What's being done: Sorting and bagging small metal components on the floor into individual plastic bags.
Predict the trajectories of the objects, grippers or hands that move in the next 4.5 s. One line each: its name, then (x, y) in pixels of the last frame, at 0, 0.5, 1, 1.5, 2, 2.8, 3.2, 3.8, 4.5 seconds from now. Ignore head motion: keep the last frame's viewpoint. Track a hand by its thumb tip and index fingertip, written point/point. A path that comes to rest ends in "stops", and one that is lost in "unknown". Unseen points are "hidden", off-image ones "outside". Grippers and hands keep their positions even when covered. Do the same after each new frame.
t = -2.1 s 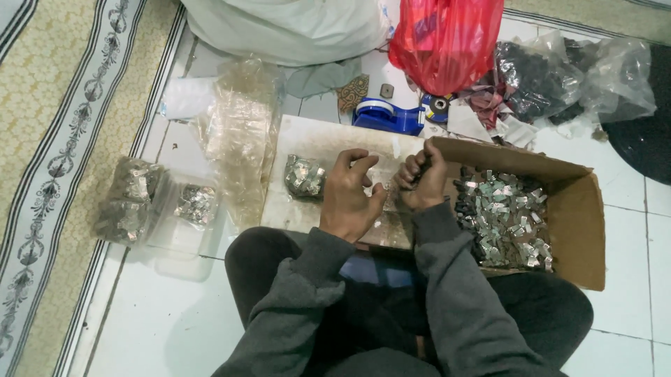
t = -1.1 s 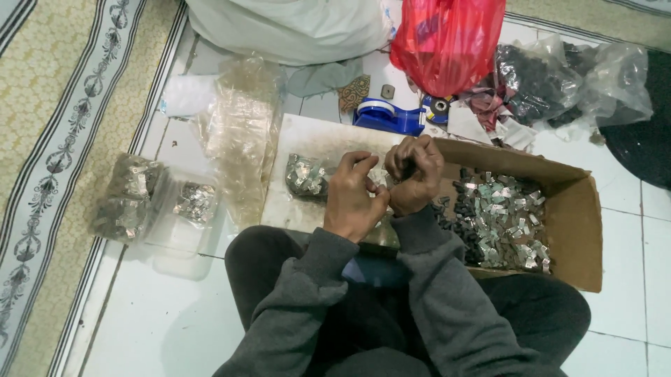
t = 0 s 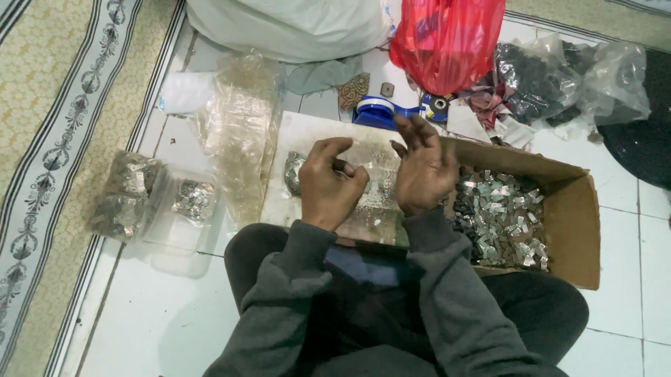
clear plastic bag of metal clips: (297, 174) (346, 171) (295, 171) (295, 174) (298, 176) (299, 175) (293, 165) (296, 174) (300, 175)
left hand: (356, 170)/(349, 144) (336, 165)/(329, 138) (346, 174)/(342, 148) (350, 178)/(346, 152) (363, 187)/(358, 159) (360, 179)/(354, 151) (342, 175)/(336, 147) (352, 184)/(346, 160) (362, 184)/(356, 157)
right hand: (450, 146)/(417, 114) (345, 188)/(346, 185) (364, 196)/(368, 172) (373, 186)/(376, 176) (399, 168)/(403, 160) (387, 159)/(383, 148) (358, 209)/(353, 193) (381, 196)/(372, 194) (374, 165)/(377, 159)

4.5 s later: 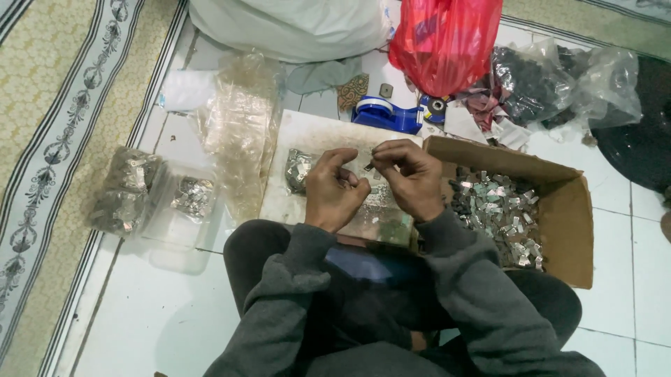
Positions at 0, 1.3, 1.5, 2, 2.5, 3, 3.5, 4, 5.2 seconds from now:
clear plastic bag of metal clips: (299, 171) (299, 170) (298, 170) (298, 170) (299, 171) (302, 170) (303, 171) (305, 175) (368, 211)
left hand: (360, 181)/(354, 154) (356, 183)/(351, 158) (354, 185)/(349, 160) (354, 184)/(349, 159) (356, 183)/(351, 159) (361, 184)/(356, 159) (365, 187)/(361, 161) (367, 189)/(364, 161) (351, 162)/(350, 176)
right hand: (372, 161)/(375, 155) (404, 228)/(400, 186) (401, 216)/(400, 188) (396, 189)/(388, 180) (374, 198)/(374, 185) (394, 202)/(390, 197) (385, 206)/(390, 199) (378, 179)/(374, 171) (426, 154)/(423, 130)

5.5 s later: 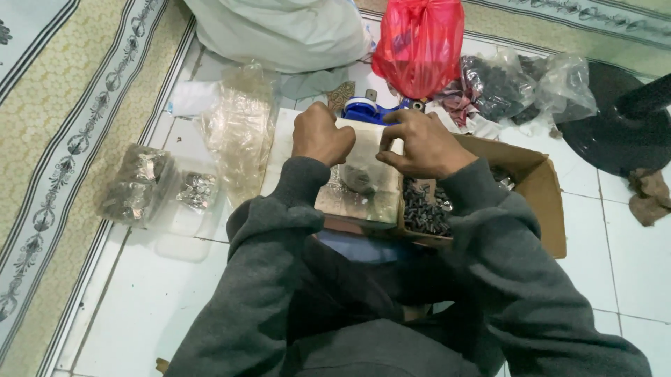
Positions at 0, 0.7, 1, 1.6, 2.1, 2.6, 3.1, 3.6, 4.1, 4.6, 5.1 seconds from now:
clear plastic bag of metal clips: (354, 174) (359, 155) (361, 102) (354, 160) (353, 158) (354, 160) (354, 161) (352, 154) (353, 150) stops
left hand: (340, 133)/(334, 127) (359, 118)/(354, 113) (359, 84)/(353, 85) (348, 211)/(352, 207) (345, 213)/(349, 205) (346, 194)/(344, 198) (340, 185)/(337, 191) (348, 182)/(328, 164) (357, 209)/(351, 167) stops
right hand: (382, 155)/(386, 153) (391, 114)/(390, 98) (395, 86)/(397, 79) (377, 212)/(373, 211) (368, 213)/(360, 199) (374, 196)/(377, 193) (380, 182)/(384, 175) (353, 196)/(349, 173) (349, 198)/(354, 166) (346, 207)/(353, 169) (352, 197)/(353, 167)

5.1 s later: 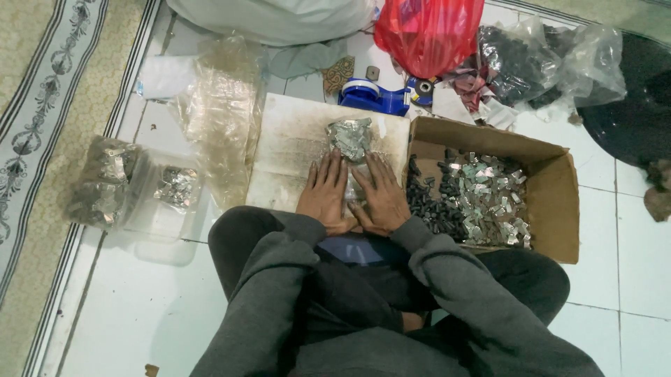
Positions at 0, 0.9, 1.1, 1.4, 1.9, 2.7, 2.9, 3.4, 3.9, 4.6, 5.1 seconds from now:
clear plastic bag of metal clips: (350, 145) (357, 171) (357, 171) (359, 170) (358, 170) (354, 172) (357, 174) (360, 150) (359, 166) (348, 156) (345, 156)
left hand: (352, 215)/(346, 162) (344, 202)/(351, 197) (344, 188)/(344, 183) (348, 189)/(337, 174) (344, 183)/(332, 170) (339, 164)/(323, 147) (344, 169)/(330, 134) (341, 146)/(342, 140) (346, 165)/(345, 142) (348, 174)/(351, 140) (357, 171)/(353, 142)
right hand: (348, 200)/(350, 166) (375, 210)/(366, 198) (375, 189)/(376, 181) (372, 181)/(381, 176) (377, 174)/(383, 169) (367, 164)/(383, 133) (365, 172)/(367, 149) (372, 150)/(369, 137) (366, 167)/(368, 140) (342, 171)/(357, 134) (343, 175)/(360, 140)

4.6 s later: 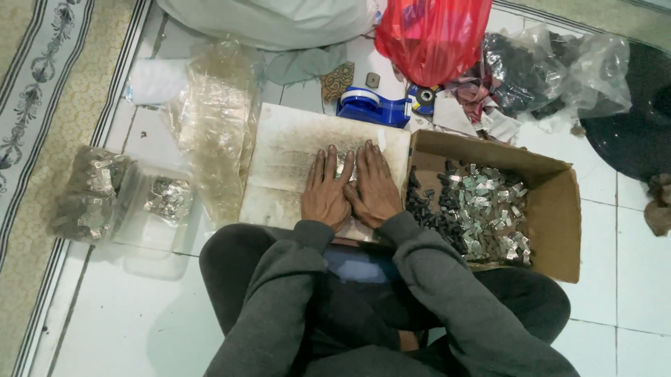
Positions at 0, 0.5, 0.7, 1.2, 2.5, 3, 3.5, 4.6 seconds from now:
clear plastic bag of metal clips: (347, 168) (344, 168) (362, 173) (360, 189) stops
strip of clear tape: hidden hidden hidden hidden (407, 114) (424, 105) (419, 137) (390, 164)
left hand: (346, 189)/(350, 154) (356, 186)/(353, 157) (360, 165)/(347, 128) (378, 121)/(379, 100) (417, 130)/(402, 109) (401, 121)/(397, 84) (418, 142)/(412, 110) (389, 176)/(388, 140)
right hand: (341, 187)/(356, 149) (341, 191)/(360, 154) (389, 147)/(393, 131) (395, 112)/(395, 107) (408, 114)/(417, 122) (431, 113)/(428, 106) (434, 163)/(428, 147) (388, 193)/(387, 154)

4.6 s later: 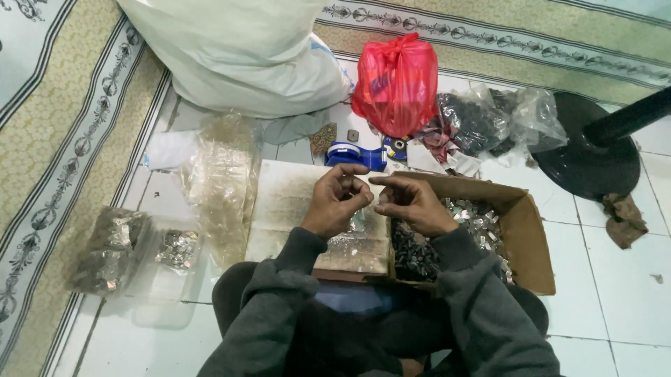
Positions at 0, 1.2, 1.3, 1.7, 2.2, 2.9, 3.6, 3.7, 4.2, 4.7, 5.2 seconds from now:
strip of clear tape: (372, 188) (371, 184) (373, 182) hidden hidden hidden hidden hidden (366, 226) (360, 226) (360, 222)
left hand: (372, 196)/(367, 169) (330, 197)/(328, 200) (333, 197)/(328, 200) (338, 247)/(340, 248) (337, 230)/(327, 227) (335, 225)/(328, 228) (353, 233)/(350, 227) (354, 236)/(353, 228) (355, 249)/(344, 208) (357, 240)/(351, 236) (353, 227)/(348, 233)
right hand: (373, 212)/(368, 181) (361, 200)/(365, 183) (361, 201)/(368, 182) (375, 247)/(377, 237) (374, 226)/(387, 214) (373, 224)/(387, 213) (369, 222)/(382, 211) (371, 221)/(383, 210) (367, 235)/(365, 228) (365, 222)/(366, 218) (364, 224)/(368, 219)

